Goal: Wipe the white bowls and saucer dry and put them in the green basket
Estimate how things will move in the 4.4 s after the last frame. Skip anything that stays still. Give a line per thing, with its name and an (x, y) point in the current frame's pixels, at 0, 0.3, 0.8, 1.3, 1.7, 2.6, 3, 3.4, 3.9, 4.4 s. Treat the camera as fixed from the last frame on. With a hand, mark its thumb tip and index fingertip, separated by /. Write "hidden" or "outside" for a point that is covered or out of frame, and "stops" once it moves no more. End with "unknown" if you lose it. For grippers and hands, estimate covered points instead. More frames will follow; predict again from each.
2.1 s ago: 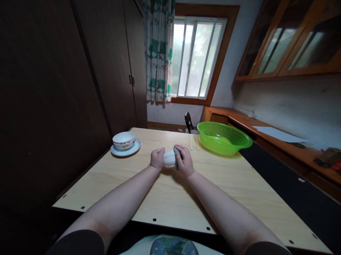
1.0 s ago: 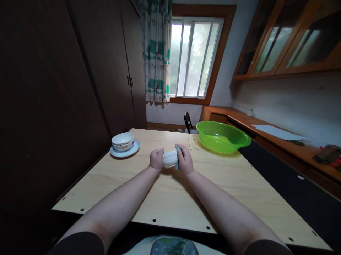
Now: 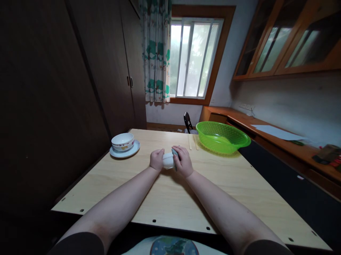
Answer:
right hand: (174, 155)/(172, 147) (176, 154)/(173, 147) (174, 155)/(171, 148) (177, 151)/(175, 146) (174, 155)/(171, 148) (175, 153)/(173, 147) (176, 152)/(173, 147) (178, 151)/(175, 146) (175, 153)/(172, 148) (181, 148)/(177, 150)

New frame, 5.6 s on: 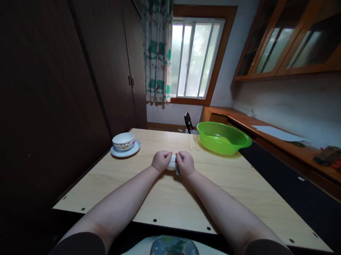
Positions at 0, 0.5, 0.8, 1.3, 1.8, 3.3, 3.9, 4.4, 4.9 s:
left hand: (172, 152)/(168, 161) (166, 149)/(161, 158) (167, 149)/(162, 157) (167, 149)/(162, 158) (166, 149)/(162, 157) (164, 148)/(162, 156) (163, 147)/(161, 155) (168, 149)/(168, 155) (170, 150)/(168, 160)
right hand: (176, 153)/(178, 162) (178, 151)/(176, 152) (178, 152)/(175, 150) (176, 153)/(173, 151) (179, 149)/(176, 149) (179, 149)/(175, 149) (181, 148)/(177, 148) (182, 148)/(183, 157) (177, 152)/(178, 160)

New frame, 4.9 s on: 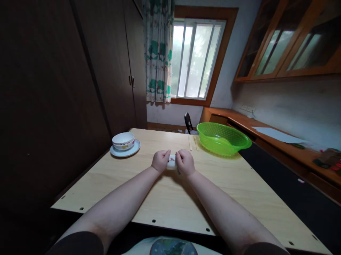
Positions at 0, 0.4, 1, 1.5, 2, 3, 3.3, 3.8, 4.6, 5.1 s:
right hand: (176, 152)/(178, 161) (181, 149)/(178, 154) (181, 149)/(177, 151) (176, 152)/(174, 154) (178, 151)/(175, 154) (179, 151)/(176, 153) (176, 153)/(174, 156) (177, 152)/(175, 155) (180, 150)/(177, 152) (181, 149)/(178, 152)

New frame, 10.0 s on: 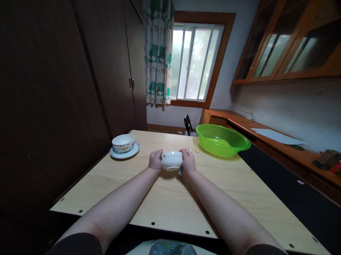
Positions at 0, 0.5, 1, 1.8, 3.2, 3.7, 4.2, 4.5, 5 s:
gray-blue wiping cloth: (180, 171) (180, 172) (179, 171) (180, 172) (177, 153) (177, 153) (182, 153) (178, 153) (179, 153)
right hand: (182, 150)/(180, 153) (182, 150)/(179, 153) (180, 150)/(178, 153) (187, 146)/(184, 155) (178, 151)/(176, 147) (178, 152)/(178, 145) (180, 151)/(181, 149) (175, 153)/(179, 150) (177, 153)/(180, 144)

